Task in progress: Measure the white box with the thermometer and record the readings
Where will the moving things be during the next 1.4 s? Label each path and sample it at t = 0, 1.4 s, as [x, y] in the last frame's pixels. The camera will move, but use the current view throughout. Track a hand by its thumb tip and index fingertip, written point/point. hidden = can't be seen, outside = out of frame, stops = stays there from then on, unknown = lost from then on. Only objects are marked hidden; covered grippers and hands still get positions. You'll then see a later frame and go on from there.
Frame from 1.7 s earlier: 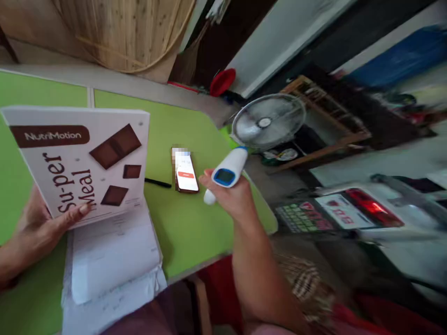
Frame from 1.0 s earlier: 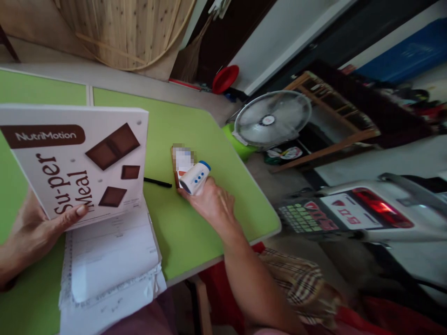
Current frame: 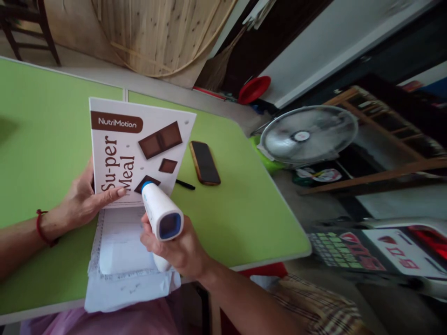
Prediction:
right hand: [138, 239]/[151, 235] [131, 244]/[140, 239]

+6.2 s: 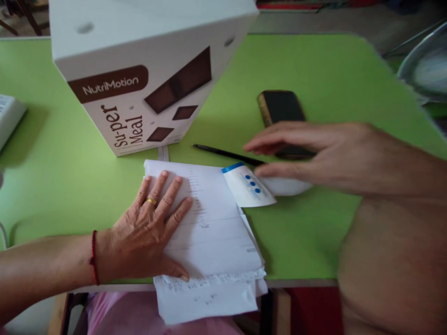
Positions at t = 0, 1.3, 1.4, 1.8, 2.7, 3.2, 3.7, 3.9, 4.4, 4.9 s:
white and blue infrared thermometer: [264, 187] [217, 151] [215, 148] [206, 143] stops
black pen: [229, 154] [230, 125] [229, 121] [258, 117] [231, 163] [219, 177] stops
left hand: [189, 286]/[191, 200] [196, 284]/[194, 203] [196, 283]/[194, 203] [197, 285]/[192, 203] [188, 255]/[185, 198] [183, 252]/[188, 191] stops
right hand: [246, 167]/[239, 150] [224, 160]/[219, 141] [222, 158]/[218, 138] [238, 147]/[224, 113] [172, 169]/[173, 168] [164, 172]/[168, 174] [162, 173]/[164, 174] [163, 173]/[166, 174] [165, 169]/[169, 173] [165, 169]/[169, 174]

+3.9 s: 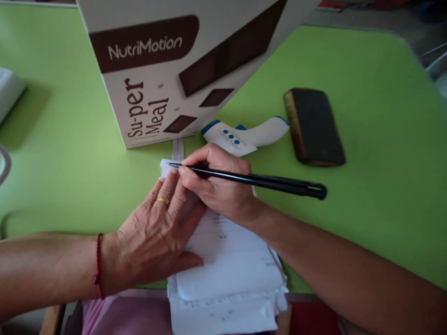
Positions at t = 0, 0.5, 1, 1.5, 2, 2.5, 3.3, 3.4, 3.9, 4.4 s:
black pen: [248, 179] [250, 177] [251, 178] [258, 179] [256, 177] [254, 177] [261, 174] [260, 174] [264, 176] [259, 175]
right hand: [181, 169]/[183, 172] [183, 165]/[187, 170] [183, 166]/[187, 172] [188, 163]/[192, 170] [184, 164]/[190, 170] [185, 166]/[191, 172] [189, 163]/[195, 169] stops

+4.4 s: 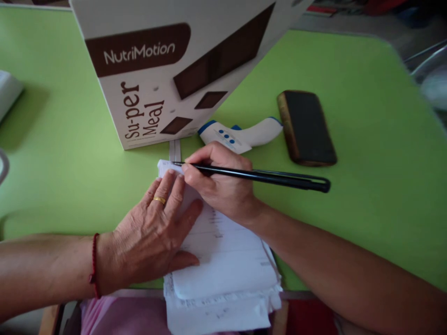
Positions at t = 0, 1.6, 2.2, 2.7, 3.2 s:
white NutriMotion Super Meal box: [179, 68] hidden [188, 24] [192, 114] [205, 117]
black pen: [251, 175] [200, 222] [187, 210] [193, 213] [193, 213]
right hand: [183, 164]/[190, 170] [218, 197]/[192, 183] [212, 213]/[207, 208] [249, 148]/[233, 130] unknown

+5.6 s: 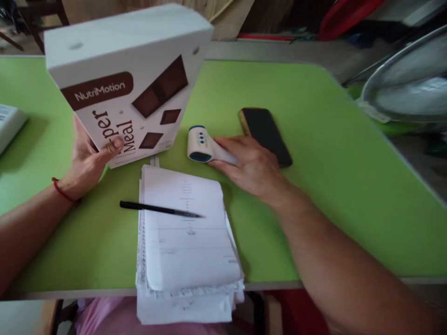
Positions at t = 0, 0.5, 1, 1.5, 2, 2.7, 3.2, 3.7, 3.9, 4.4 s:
white NutriMotion Super Meal box: [133, 95] [140, 101] stops
black pen: [162, 210] [165, 210] [308, 156] [214, 189] [205, 191] [205, 191] [206, 192] [208, 191] [207, 193] [214, 188]
stack of white paper sheets: [187, 244] [187, 244] [202, 243] [200, 250] stops
left hand: [124, 141]/[102, 105] [155, 210]/[170, 179] [155, 234]/[170, 206] [151, 226]/[171, 212] [149, 227]/[164, 211] [152, 226]/[166, 210] [153, 226]/[163, 214] stops
right hand: [208, 160]/[210, 143] [175, 215]/[176, 213] [248, 167]/[252, 157] [167, 186]/[171, 188] [161, 187]/[165, 191] [163, 186]/[167, 191] [163, 187]/[167, 191] [164, 185]/[169, 190] [164, 186]/[169, 191] [168, 183]/[174, 188]

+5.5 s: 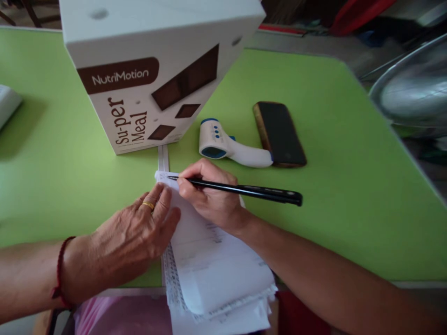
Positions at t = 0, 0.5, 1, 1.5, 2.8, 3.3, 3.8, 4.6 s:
white NutriMotion Super Meal box: [156, 78] [156, 78] [156, 78] [145, 76] [187, 115] [178, 110] [177, 108] [173, 106]
white and blue infrared thermometer: [230, 149] [230, 149] [230, 149] [230, 149] [303, 107] [282, 141] [258, 138] [261, 136]
black pen: [235, 189] [252, 189] [203, 198] [196, 206] [206, 199] stops
left hand: [159, 226]/[173, 212] [155, 226]/[173, 210] [149, 206]/[161, 203] [136, 130]/[117, 95] [154, 152]/[154, 130] [154, 152]/[154, 141] [154, 148]/[155, 138] [157, 148]/[158, 143]
right hand: [177, 180]/[183, 186] [184, 177]/[188, 181] [227, 186]/[221, 194] [199, 202]/[190, 199] [255, 136]/[265, 122] [233, 181]/[208, 158] [217, 168]/[198, 158] [219, 166]/[198, 160]

